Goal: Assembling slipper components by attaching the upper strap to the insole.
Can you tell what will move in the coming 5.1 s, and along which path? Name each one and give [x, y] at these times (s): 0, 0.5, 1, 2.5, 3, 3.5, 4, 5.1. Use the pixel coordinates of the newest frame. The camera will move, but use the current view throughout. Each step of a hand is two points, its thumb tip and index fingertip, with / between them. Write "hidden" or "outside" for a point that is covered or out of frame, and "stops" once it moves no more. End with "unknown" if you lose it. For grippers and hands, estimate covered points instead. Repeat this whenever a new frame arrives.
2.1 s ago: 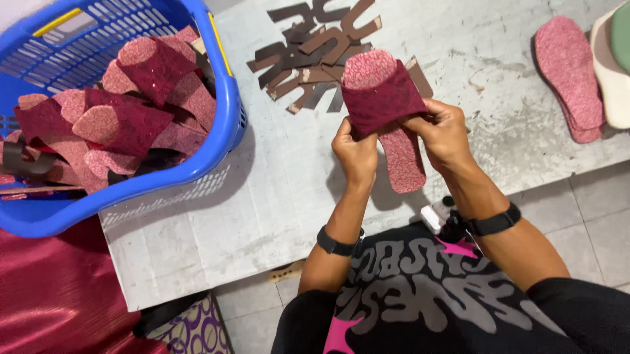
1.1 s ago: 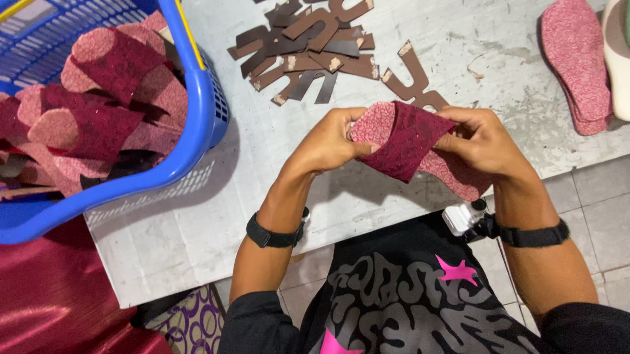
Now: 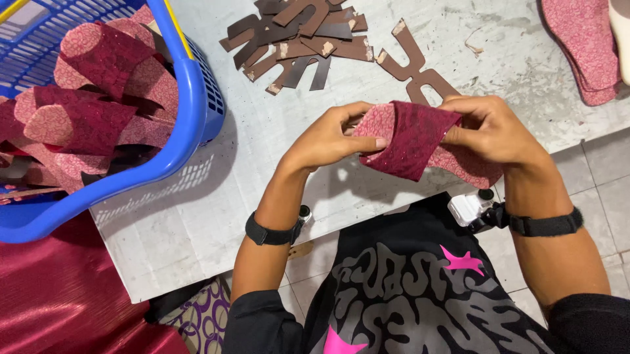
pink insole with maroon fabric strap: [423, 144] [428, 150] [459, 149] [609, 84] [583, 71] [573, 53] [543, 45] [561, 67]
left hand: [384, 142]/[385, 118] [395, 128]/[398, 121] [420, 126]/[431, 117] [551, 59]/[544, 47] [533, 56]/[537, 58] [503, 29]/[511, 34] [470, 6]/[472, 8] [492, 75]/[485, 55]
right hand: [438, 135]/[429, 125] [437, 140]/[426, 130] [462, 138]/[451, 129] [620, 74]/[609, 68] [591, 72]/[579, 57] [590, 42]/[578, 22] [557, 30]/[547, 17] [595, 47]/[576, 39]

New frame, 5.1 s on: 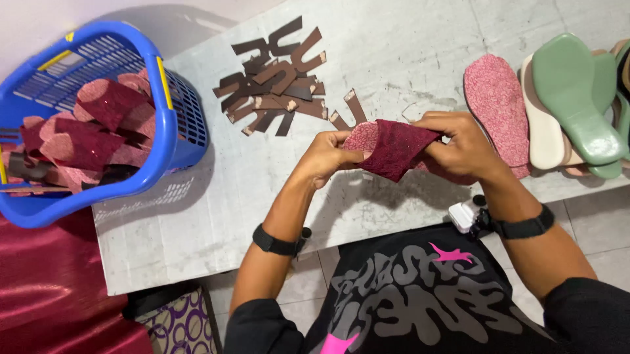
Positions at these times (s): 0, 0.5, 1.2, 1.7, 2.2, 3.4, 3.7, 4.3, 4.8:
pink insole with maroon fabric strap: [408, 150] [411, 159] [407, 108] [421, 104] [407, 101] [385, 122] [387, 127] [417, 141] [411, 150]
left hand: [365, 152]/[365, 137] [370, 169]/[379, 164] [359, 147]/[365, 129] [378, 148]/[386, 134] [374, 157]/[379, 135] [358, 168]/[366, 157] [360, 172]/[367, 160] [376, 180]/[379, 161] [376, 188]/[382, 177]
right hand: [420, 140]/[409, 133] [418, 143]/[411, 139] [449, 120]/[452, 112] [422, 131]/[413, 132] [417, 128]/[411, 130] [395, 140]/[387, 141] [399, 139]/[388, 137] [429, 155]/[422, 158] [414, 163]/[409, 171]

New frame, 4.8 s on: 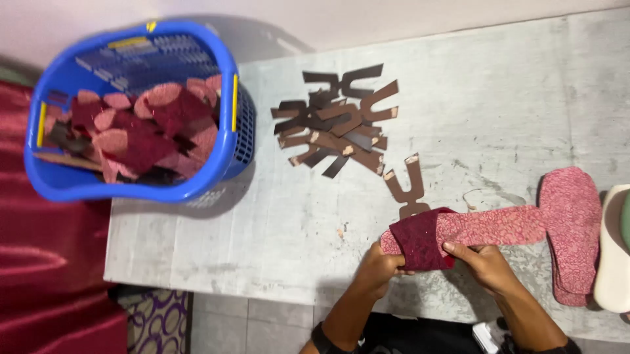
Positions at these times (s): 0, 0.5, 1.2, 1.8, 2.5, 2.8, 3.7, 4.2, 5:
pink insole with maroon fabric strap: [455, 232] [423, 221] [330, 215] [278, 204] [265, 218] [239, 224] [84, 185] [114, 182] [155, 179]
left hand: [410, 260]/[418, 250] [370, 253]/[376, 236] [267, 226]/[273, 223] [236, 232]/[232, 205] [229, 227]/[226, 216] [202, 239]/[196, 227] [77, 238]/[68, 226] [70, 232]/[70, 222] [101, 222]/[96, 217]
right hand: [453, 244]/[444, 249] [418, 232]/[410, 234] [372, 218]/[370, 205] [293, 261]/[295, 244] [282, 229]/[279, 213] [211, 209]/[210, 197] [17, 172]/[28, 158] unknown

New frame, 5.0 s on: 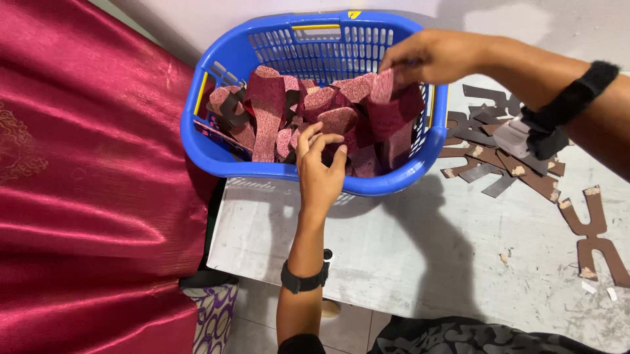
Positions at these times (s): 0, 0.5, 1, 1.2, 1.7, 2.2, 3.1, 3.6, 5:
pink patterned insole: outside outside outside outside outside outside outside outside [591, 210]
left hand: [344, 148]/[340, 140] [353, 145]/[347, 138] [354, 146]/[348, 135] [353, 147]/[348, 136] [354, 152]/[348, 141] [477, 191]/[478, 184] outside outside [452, 196]/[467, 191]
right hand: [397, 79]/[382, 73] [393, 101]/[380, 94] [396, 101]/[383, 91] [396, 99]/[384, 89] [437, 90]/[424, 73] [618, 215]/[612, 206] outside outside [515, 267]/[502, 230]

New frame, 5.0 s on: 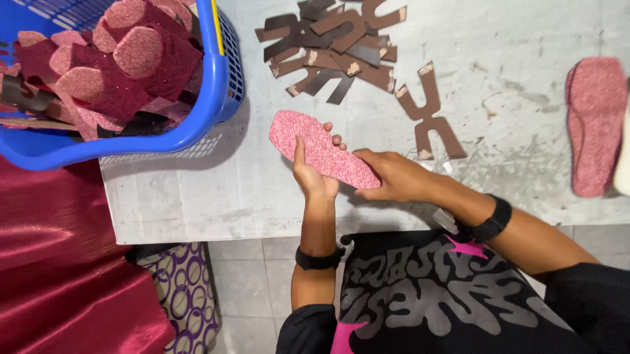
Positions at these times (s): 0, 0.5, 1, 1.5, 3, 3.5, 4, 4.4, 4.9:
pink patterned insole: [323, 150] [310, 126] [303, 131] [271, 116] [277, 105] [299, 107] [332, 124] [360, 154] [481, 178]
dark brown H-shaped strap: hidden hidden hidden hidden [342, 25] [399, 22] [422, 78] [439, 102] [600, 113]
brown H-shaped strap with glued tips: [363, 20] [359, 15] [354, 11] [350, 6] hidden hidden hidden hidden hidden
left hand: [296, 136]/[316, 123] [279, 117]/[300, 107] [290, 123]/[306, 113] [272, 116]/[288, 108] [279, 111]/[292, 105] [298, 111]/[312, 101] [333, 122]/[349, 114] [365, 146]/[377, 135] [435, 147]/[464, 137]
right hand: [358, 198]/[350, 158] [358, 183]/[351, 152] [410, 90]/[413, 81] [345, 56]/[320, 16] [331, 34]/[343, 8] outside/[370, 9] [412, 44]/[424, 40] [443, 85]/[443, 77] [619, 104]/[616, 104]

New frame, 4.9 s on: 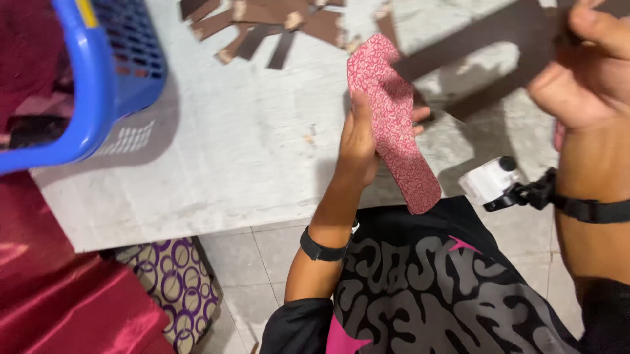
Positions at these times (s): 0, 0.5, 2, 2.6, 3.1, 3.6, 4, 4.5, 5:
pink patterned insole: [393, 125] [513, 144] [509, 188] [500, 203] [491, 208] [483, 204] [481, 202] [493, 154] [511, 158]
dark brown H-shaped strap: [546, 29] [559, 86] [564, 160] [539, 171] [522, 173] [510, 168] [507, 170] [502, 172] [516, 183]
left hand: [355, 93]/[395, 79] [520, 109]/[529, 96] [488, 168]/[473, 119] [498, 150]/[496, 109] [486, 148]/[485, 118] [478, 144]/[475, 119] [471, 139]/[470, 119] [481, 137]/[467, 126] [490, 159]/[491, 143]
right hand: [569, 14]/[565, 14] [604, 88]/[610, 86] [552, 149]/[571, 153] [529, 165]/[556, 165] [520, 171]/[561, 170] [507, 167]/[542, 160] [514, 174]/[529, 167] [592, 120]/[609, 68] [569, 154]/[590, 85]

